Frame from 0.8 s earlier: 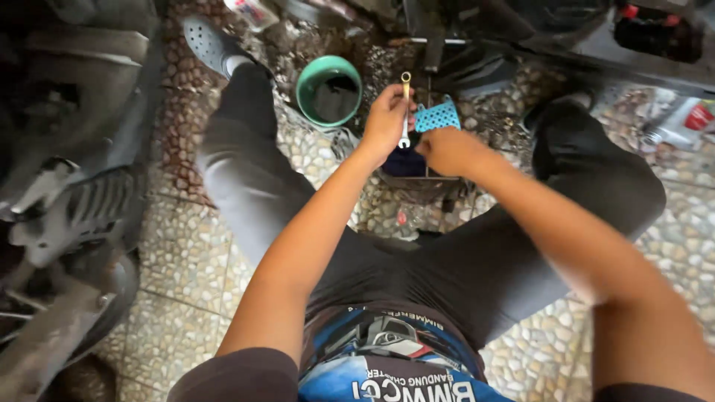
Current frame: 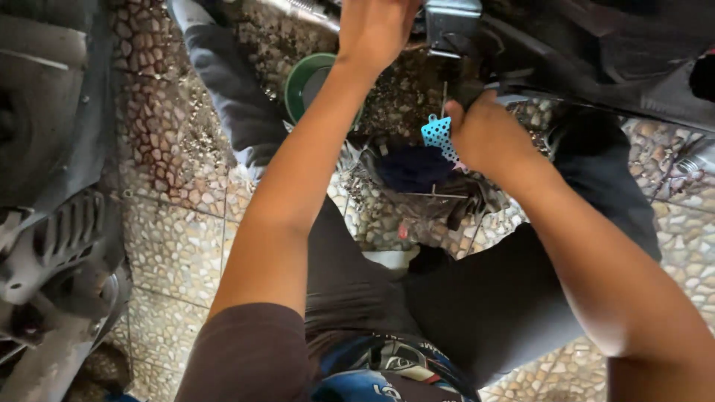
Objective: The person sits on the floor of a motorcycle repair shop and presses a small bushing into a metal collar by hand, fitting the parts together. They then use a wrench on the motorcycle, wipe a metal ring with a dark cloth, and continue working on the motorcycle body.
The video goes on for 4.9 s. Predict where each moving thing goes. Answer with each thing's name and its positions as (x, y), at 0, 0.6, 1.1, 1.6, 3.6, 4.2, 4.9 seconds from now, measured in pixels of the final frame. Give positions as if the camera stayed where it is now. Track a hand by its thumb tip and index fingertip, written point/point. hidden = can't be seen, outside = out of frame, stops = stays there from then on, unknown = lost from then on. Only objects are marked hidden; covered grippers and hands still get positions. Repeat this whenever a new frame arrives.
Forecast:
right hand: (452, 102)/(492, 99) (443, 106)/(481, 103) (441, 108)/(478, 107) (439, 109)/(478, 108) (450, 112)/(494, 99) (447, 111)/(489, 102) (451, 105)/(487, 106)

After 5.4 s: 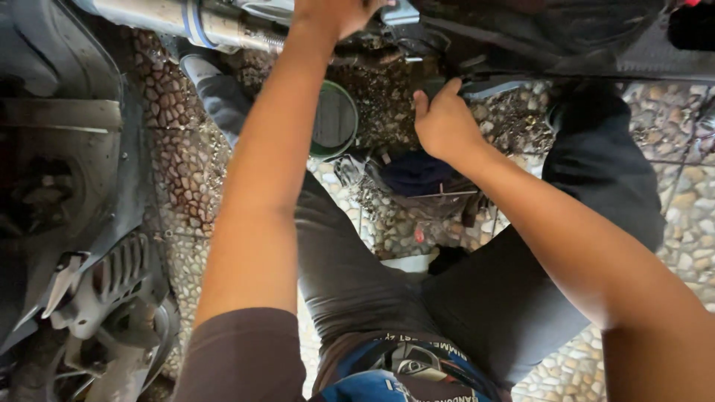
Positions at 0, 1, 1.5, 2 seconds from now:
left hand: outside/(360, 1) (388, 10)/(382, 4) outside/(368, 9) (386, 5)/(358, 14)

